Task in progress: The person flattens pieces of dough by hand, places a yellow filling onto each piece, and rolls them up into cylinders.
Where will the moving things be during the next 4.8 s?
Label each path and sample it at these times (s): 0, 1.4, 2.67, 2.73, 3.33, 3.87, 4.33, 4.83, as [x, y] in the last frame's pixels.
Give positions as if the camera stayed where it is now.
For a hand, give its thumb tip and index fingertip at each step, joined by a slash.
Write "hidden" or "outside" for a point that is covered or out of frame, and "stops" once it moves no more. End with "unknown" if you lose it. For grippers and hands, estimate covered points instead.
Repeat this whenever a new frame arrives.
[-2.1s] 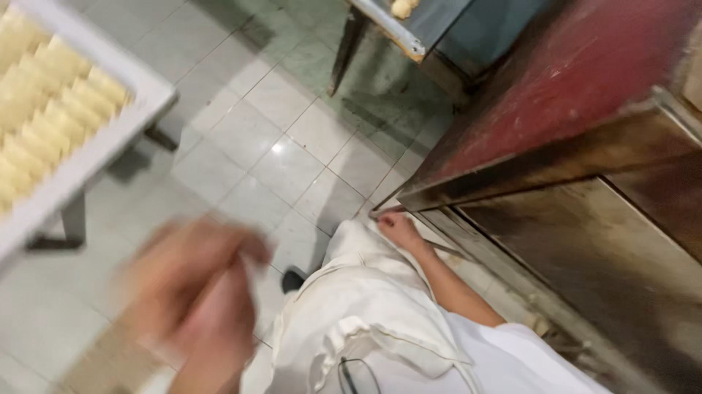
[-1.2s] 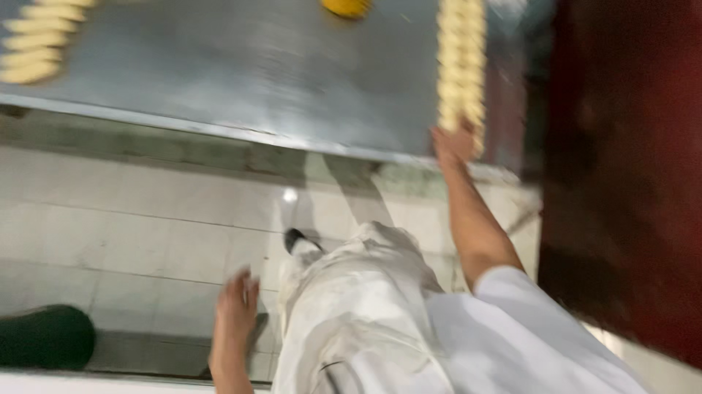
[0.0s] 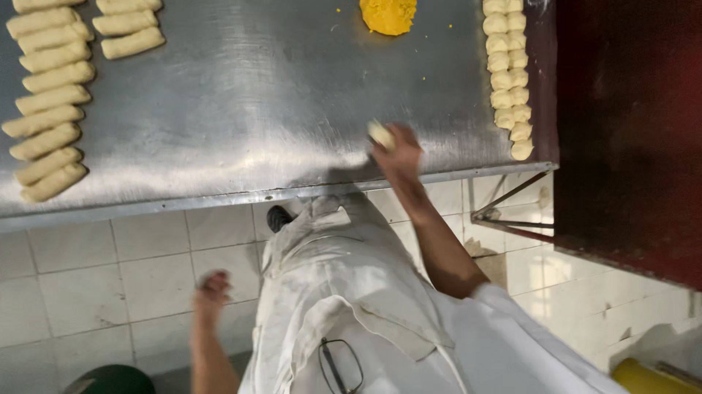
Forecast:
pale dough piece: [381, 135] [359, 100] [323, 125] [323, 125] [323, 125] [323, 125] [309, 136] [313, 134]
pinch of yellow filling: hidden hidden hidden hidden [424, 22] [315, 119] [296, 122] [303, 118]
left hand: [212, 267]/[226, 267] [290, 215]/[283, 200] [335, 190]/[325, 170] [319, 207]/[305, 190] [279, 257]/[270, 251] [278, 182]/[267, 169] [300, 133]/[283, 117] [290, 129]/[267, 107]
right hand: [372, 144]/[382, 131] [303, 53]/outside [397, 44]/[415, 17] [400, 33]/outside [420, 22]/[428, 2] [325, 116]/[324, 104] [323, 113]/[310, 100] [331, 100]/[324, 83]

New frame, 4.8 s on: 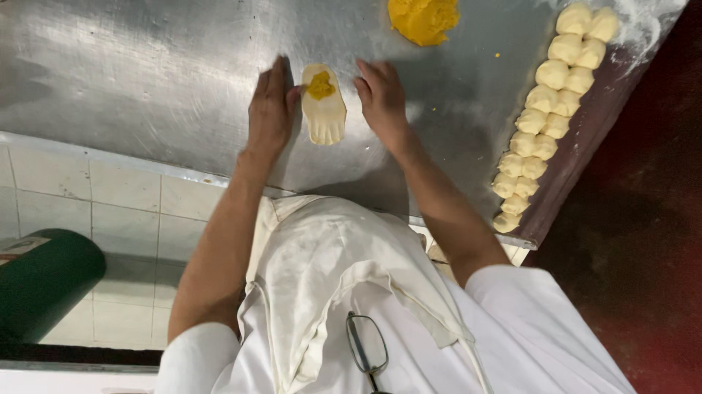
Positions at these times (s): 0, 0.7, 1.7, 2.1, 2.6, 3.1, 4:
pale dough piece: [322, 106] [324, 111] [323, 113] [322, 103] [325, 101] [325, 102] [330, 119]
left hand: [301, 91]/[287, 58] [307, 104]/[306, 84] [312, 101]/[309, 75] [311, 87]/[305, 65] [314, 94]/[311, 74] [318, 101]/[311, 79] [321, 122]/[322, 97]
right hand: [353, 81]/[354, 60] [334, 95]/[333, 81] [326, 100]/[322, 77] [323, 88]/[324, 61] [323, 95]/[331, 78] [325, 101]/[329, 79] [331, 123]/[329, 102]

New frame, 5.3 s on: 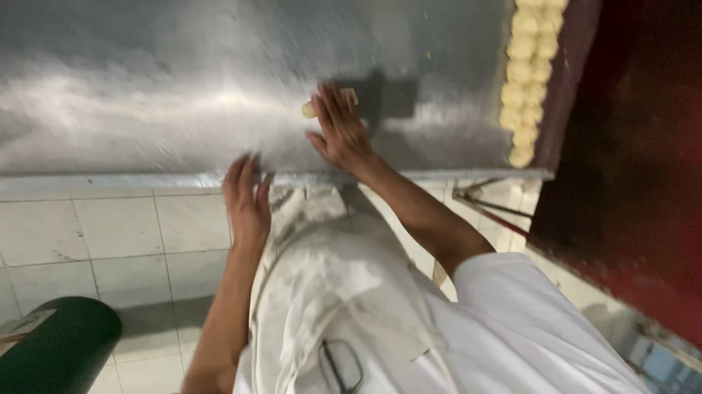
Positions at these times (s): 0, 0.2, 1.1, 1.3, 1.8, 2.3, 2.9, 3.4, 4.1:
pale dough piece: [329, 104] [311, 63] [241, 71] outside outside stops
pale dough piece: [510, 118] [510, 118] [510, 118] [510, 118] [510, 118] [510, 118] [504, 153] [362, 79] [377, 81]
left hand: [266, 181]/[254, 158] [251, 200]/[236, 180] [237, 174]/[232, 159] [212, 182]/[203, 166] [231, 131]/[226, 111] [271, 153]/[273, 138] [307, 169]/[306, 156] [297, 177]/[292, 162] [274, 199]/[266, 187]
right hand: [309, 134]/[317, 93] [292, 30]/outside [237, 81]/[239, 55] [179, 13]/outside [320, 101]/[327, 82] [481, 155]/[513, 150] [478, 172]/[489, 162] [367, 94]/[370, 73] [340, 49]/outside

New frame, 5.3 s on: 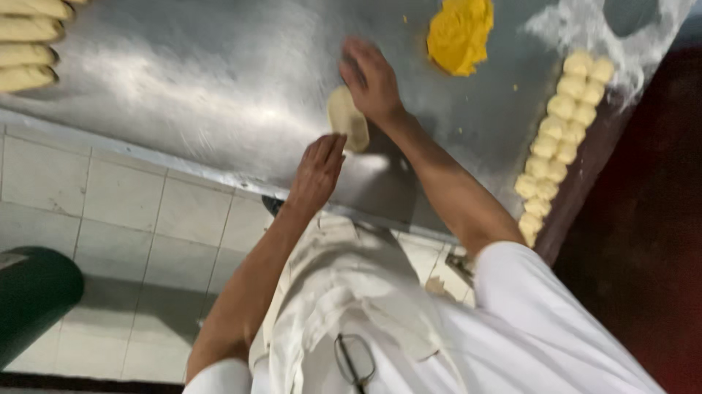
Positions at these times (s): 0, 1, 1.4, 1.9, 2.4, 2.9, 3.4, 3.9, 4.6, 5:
pale dough piece: [348, 120] [333, 126] [333, 126] [333, 126] [333, 126] [321, 131] [319, 127] [319, 127] [318, 134] [321, 138]
pinch of yellow filling: hidden hidden hidden [477, 69] [345, 120] [315, 111] [312, 109] [312, 109] [312, 115] [312, 120]
small bit of yellow filling: hidden hidden hidden hidden hidden hidden hidden [439, 91] [310, 112] hidden
left hand: [341, 161]/[342, 139] [346, 186]/[348, 168] [279, 220]/[269, 210] [271, 215]/[269, 208] [274, 170]/[268, 155] [304, 127]/[308, 113] [286, 150]/[272, 126] [255, 198]/[246, 184] [299, 127]/[299, 116] [303, 132]/[289, 104]
right hand: [343, 74]/[346, 52] [437, 103]/[447, 93] [468, 58]/[496, 27] [491, 72]/[497, 66] [350, 126]/[355, 112] [358, 101]/[361, 95] [438, 73]/[457, 54] [432, 95]/[436, 93] [315, 113]/[317, 107] [323, 123]/[315, 102]

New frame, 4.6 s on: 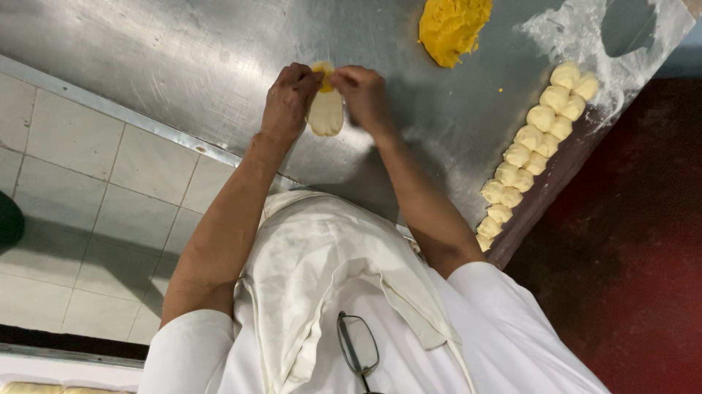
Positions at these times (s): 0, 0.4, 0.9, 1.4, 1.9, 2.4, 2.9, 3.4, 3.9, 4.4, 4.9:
pale dough piece: [325, 103] [327, 108] [331, 116] [326, 111] [328, 112] [329, 114] [328, 112] [328, 110] [330, 111] [324, 110] [329, 122]
pinch of yellow filling: [324, 81] [323, 87] [330, 102] [322, 99] [323, 90] [326, 98] [329, 106] [327, 106] hidden hidden hidden
left hand: [318, 86]/[321, 74] [319, 93]/[314, 58] [322, 107]/[322, 88] [290, 97]/[288, 96] [319, 97]/[309, 85] [325, 108]/[323, 93] [324, 104]/[325, 85] [323, 106]/[322, 81] [324, 117]/[321, 85] [325, 150]/[323, 124] [324, 121]/[324, 96]
right hand: [335, 76]/[337, 71] [340, 90]/[338, 64] [342, 110]/[345, 86] [363, 94]/[364, 89] [332, 98]/[341, 89] [337, 106]/[343, 92] [337, 104]/[339, 88] [333, 106]/[338, 82] [337, 113]/[339, 87] [339, 151]/[337, 133] [338, 118]/[340, 96]

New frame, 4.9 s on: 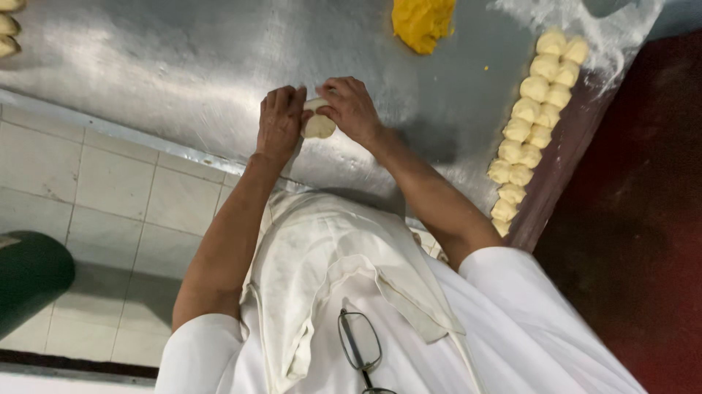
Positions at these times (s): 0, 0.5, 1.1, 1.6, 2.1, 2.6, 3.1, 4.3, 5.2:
pale dough piece: [318, 117] [318, 111] [324, 112] [322, 110] [349, 70] [367, 63] [342, 102] outside hidden
left hand: [308, 115]/[303, 90] [310, 119]/[304, 90] [316, 122]/[312, 97] [313, 122]/[313, 99] [302, 114]/[294, 86] [277, 133]/[264, 108] [212, 238]/[197, 231] [223, 73]/[208, 41] [270, 118]/[261, 97]
right hand: [322, 111]/[320, 88] [321, 117]/[322, 93] [323, 122]/[323, 98] [328, 123]/[326, 100] [329, 99]/[342, 61] [341, 80]/[352, 41] [329, 126]/[329, 92] [305, 54]/[315, 27] [487, 148]/[517, 152]

